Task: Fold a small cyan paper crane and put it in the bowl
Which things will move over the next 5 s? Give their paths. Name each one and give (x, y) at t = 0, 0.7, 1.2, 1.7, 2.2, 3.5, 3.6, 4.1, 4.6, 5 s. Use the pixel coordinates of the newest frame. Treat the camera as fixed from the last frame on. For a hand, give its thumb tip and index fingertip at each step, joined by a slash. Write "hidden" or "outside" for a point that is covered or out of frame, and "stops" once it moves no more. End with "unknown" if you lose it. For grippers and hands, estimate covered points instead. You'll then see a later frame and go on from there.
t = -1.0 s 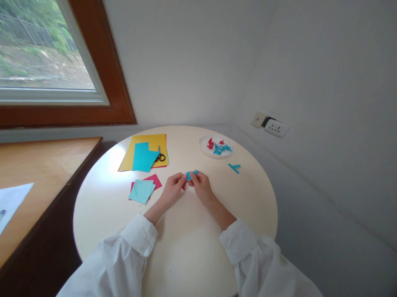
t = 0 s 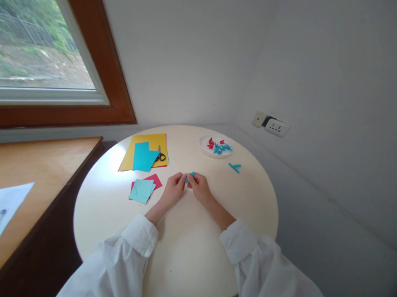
left hand: (187, 175)/(185, 185) (188, 176)/(184, 185) (187, 173)/(186, 183) (186, 173)/(185, 174) (185, 174)/(183, 172) (185, 176)/(184, 177) (185, 176)/(183, 177) (186, 176)/(183, 177) (186, 175)/(183, 178) (186, 175)/(177, 176)
right hand: (186, 174)/(190, 183) (189, 172)/(192, 183) (190, 172)/(190, 178) (190, 173)/(189, 174) (187, 178)/(186, 175) (187, 176)/(187, 176) (188, 176)/(187, 176) (187, 176)/(187, 176) (187, 175)/(192, 175) (187, 176)/(194, 173)

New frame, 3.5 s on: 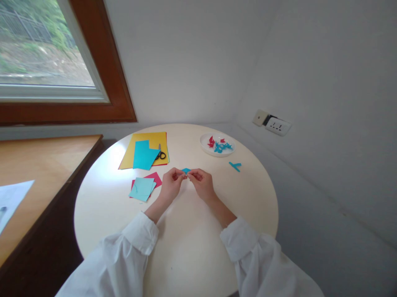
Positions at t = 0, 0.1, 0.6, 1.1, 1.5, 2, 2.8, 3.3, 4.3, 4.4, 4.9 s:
left hand: (185, 174)/(184, 175) (186, 174)/(184, 175) (186, 174)/(184, 176) (186, 174)/(184, 176) (186, 174)/(177, 175) (187, 172)/(181, 167) (187, 175)/(188, 177) (187, 172)/(188, 175) stops
right hand: (188, 175)/(188, 175) (188, 174)/(188, 174) (187, 174)/(188, 175) (188, 173)/(192, 173) (188, 174)/(194, 172) (190, 172)/(195, 168) (189, 172)/(190, 173) (187, 174)/(188, 176) (185, 181)/(185, 178) (187, 179)/(186, 177) (188, 176)/(190, 173)

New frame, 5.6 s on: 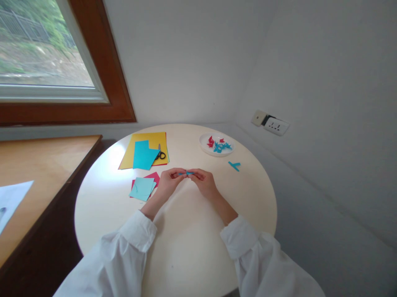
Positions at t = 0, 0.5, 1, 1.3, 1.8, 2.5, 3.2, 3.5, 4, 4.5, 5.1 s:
right hand: (189, 176)/(187, 172) (189, 175)/(188, 173) (189, 176)/(190, 174) (190, 175)/(190, 175) (189, 174)/(190, 174) (188, 174)/(191, 174) (187, 177)/(189, 177) (187, 178)/(189, 178) (188, 174)/(194, 165) (188, 175)/(189, 176) (191, 172)/(191, 178)

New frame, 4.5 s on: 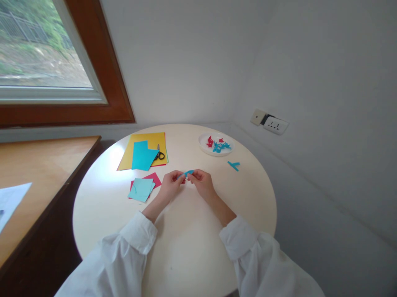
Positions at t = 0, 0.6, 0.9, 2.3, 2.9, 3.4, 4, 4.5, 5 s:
left hand: (186, 176)/(186, 179) (187, 176)/(186, 180) (186, 176)/(186, 181) (188, 175)/(184, 186) (189, 176)/(184, 189) (189, 175)/(186, 186) (188, 174)/(187, 184) (186, 174)/(184, 184) (188, 179)/(187, 179)
right hand: (187, 175)/(188, 176) (190, 172)/(190, 179) (189, 172)/(190, 178) (190, 171)/(195, 181) (188, 171)/(194, 183) stops

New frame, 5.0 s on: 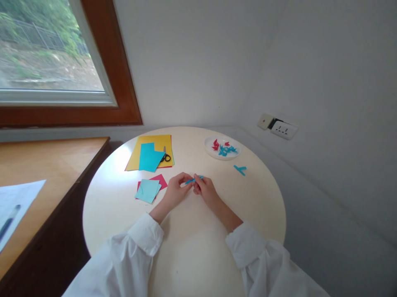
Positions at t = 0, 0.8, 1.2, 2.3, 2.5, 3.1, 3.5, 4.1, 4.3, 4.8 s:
right hand: (194, 174)/(197, 187) (192, 177)/(194, 182) (192, 177)/(194, 179) stops

